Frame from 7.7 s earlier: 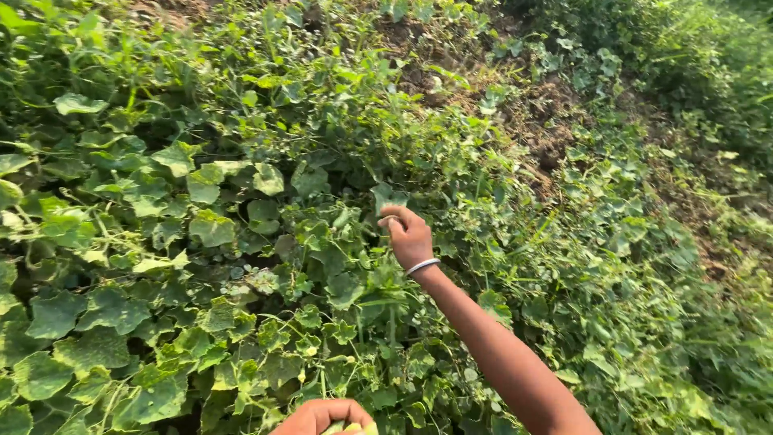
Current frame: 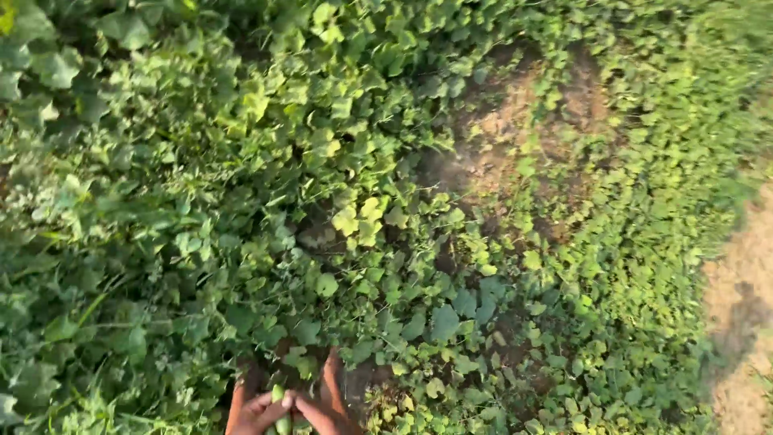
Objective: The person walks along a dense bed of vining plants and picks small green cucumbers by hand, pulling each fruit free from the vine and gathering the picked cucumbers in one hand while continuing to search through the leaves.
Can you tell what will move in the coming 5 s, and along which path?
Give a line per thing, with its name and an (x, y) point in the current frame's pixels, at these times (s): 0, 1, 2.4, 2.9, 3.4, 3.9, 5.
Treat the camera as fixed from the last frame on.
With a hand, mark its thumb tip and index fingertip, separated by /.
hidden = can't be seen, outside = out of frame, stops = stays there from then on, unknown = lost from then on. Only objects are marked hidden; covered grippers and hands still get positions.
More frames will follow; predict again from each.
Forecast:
bunch of small green cucumbers: (281, 411) (210, 302) hidden hidden hidden hidden hidden
left hand: (286, 397)/(295, 395) (218, 311)/(208, 285) (187, 297)/(172, 263) (209, 333)/(207, 317) (251, 265)/(251, 237) (227, 283)/(234, 279) (277, 299)/(290, 276)

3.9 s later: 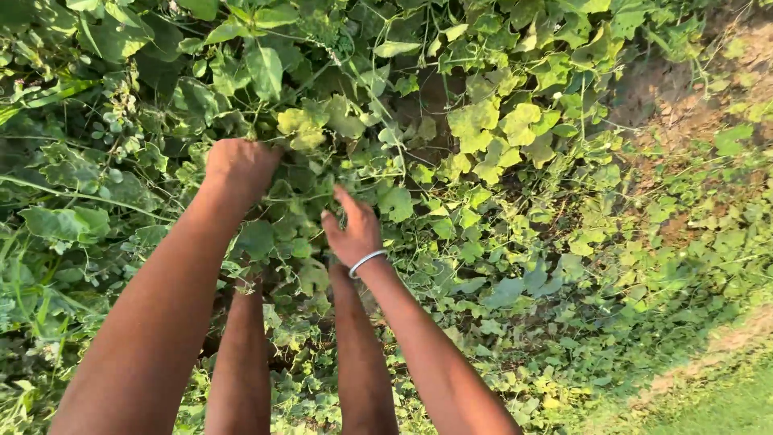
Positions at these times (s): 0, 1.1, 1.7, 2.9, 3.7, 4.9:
left hand: (264, 165)/(274, 157) (338, 227)/(365, 193) (307, 212)/(323, 197) (333, 208)/(328, 178) outside outside
right hand: (322, 218)/(327, 190) (360, 215)/(395, 199) (402, 244)/(403, 229) (464, 166)/(466, 152) outside outside

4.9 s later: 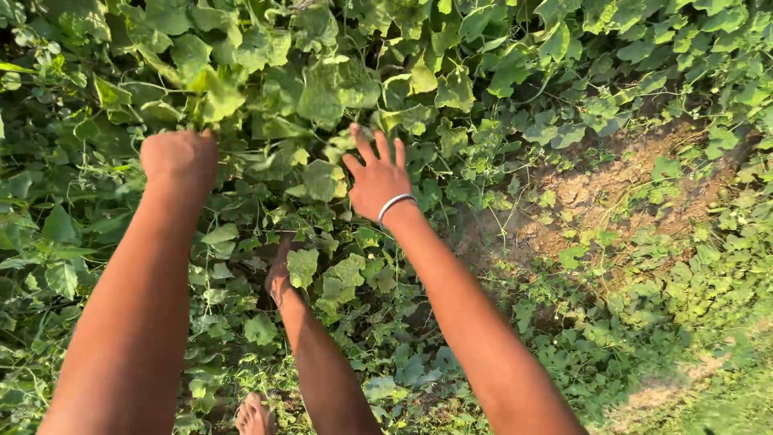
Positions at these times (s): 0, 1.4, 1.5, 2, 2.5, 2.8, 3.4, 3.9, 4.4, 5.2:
left hand: (208, 149)/(203, 152) (317, 182)/(328, 164) (318, 186)/(321, 171) (315, 213)/(326, 166) (344, 121)/(341, 61) (308, 117)/(333, 68) (292, 125)/(321, 69) (299, 133)/(325, 72) (309, 173)/(322, 111) (319, 191)/(327, 161)
right hand: (357, 188)/(348, 159) (402, 237)/(421, 216) (404, 217)/(429, 194) (345, 124)/(363, 114) (306, 177)/(341, 134) (339, 171)/(352, 135) (447, 117)/(440, 79) (381, 159)/(404, 127) (328, 212)/(353, 172) (349, 222)/(356, 194)

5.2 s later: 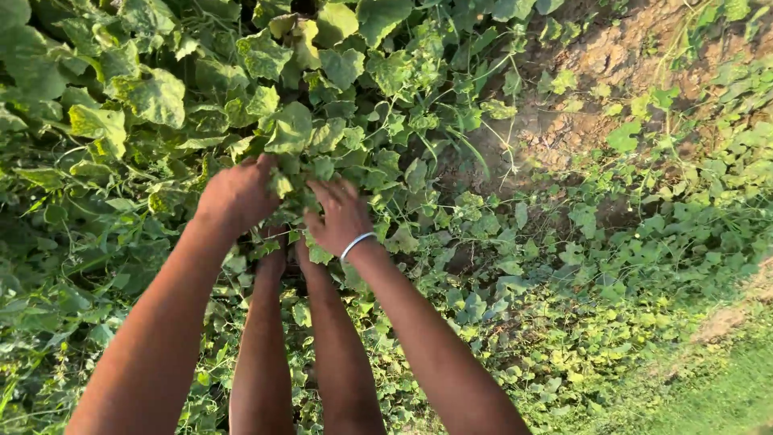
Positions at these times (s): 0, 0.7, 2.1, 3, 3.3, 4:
bunch of small green cucumbers: hidden hidden hidden (132, 289) (199, 265) (412, 178)
left hand: (270, 192)/(268, 158) (135, 228)/(137, 187) (149, 336)/(154, 331) (144, 290)/(141, 283) (217, 239)/(232, 234) (440, 145)/(426, 149)
right hand: (314, 211)/(313, 179) (319, 202)/(324, 185) (226, 230)/(226, 208) (183, 237)/(190, 219) (182, 259)/(211, 219) (494, 191)/(484, 162)

